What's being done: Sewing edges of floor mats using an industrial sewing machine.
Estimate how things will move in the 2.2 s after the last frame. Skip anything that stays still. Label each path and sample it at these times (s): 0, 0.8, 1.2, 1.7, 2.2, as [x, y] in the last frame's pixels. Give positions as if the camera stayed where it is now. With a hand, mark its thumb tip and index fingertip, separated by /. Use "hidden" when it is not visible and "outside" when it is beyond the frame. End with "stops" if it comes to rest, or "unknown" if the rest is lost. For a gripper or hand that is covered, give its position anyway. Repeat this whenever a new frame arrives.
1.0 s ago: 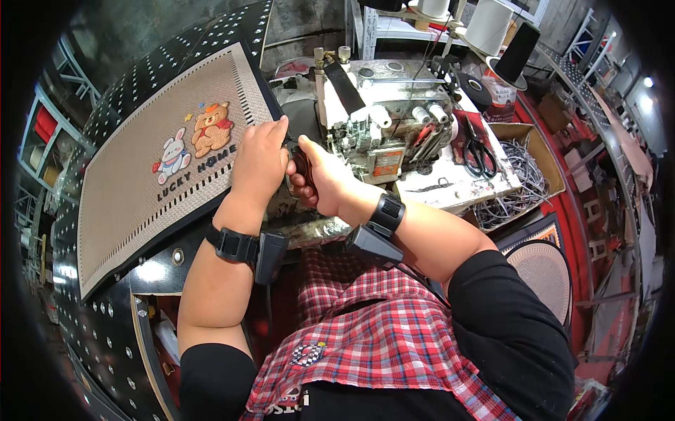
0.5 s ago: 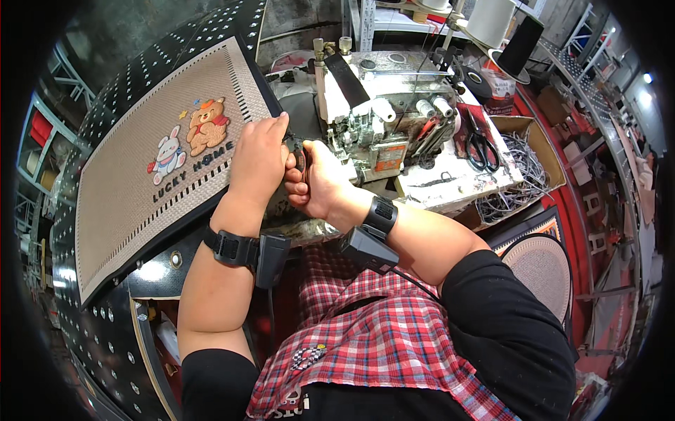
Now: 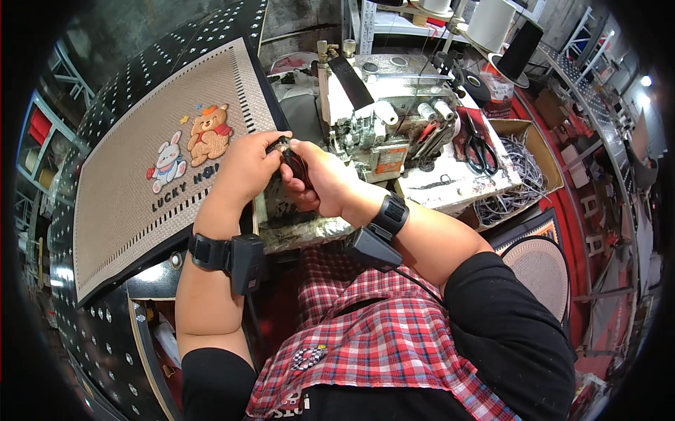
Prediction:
beige floor mat with bear and rabbit print: [157, 149] [140, 177] [143, 263] [293, 263] [432, 199]
dark red-brown lighter: [294, 163] [332, 180] [274, 178] [643, 144] [600, 295]
left hand: [273, 152]/[284, 136] [266, 208]/[275, 192] [262, 391]/[267, 368] [148, 342]/[166, 329] [89, 310]/[97, 285]
right hand: [296, 144]/[292, 175] [312, 184]/[323, 188] [255, 204]/[261, 196] [607, 157]/[602, 96] [594, 279]/[607, 265]

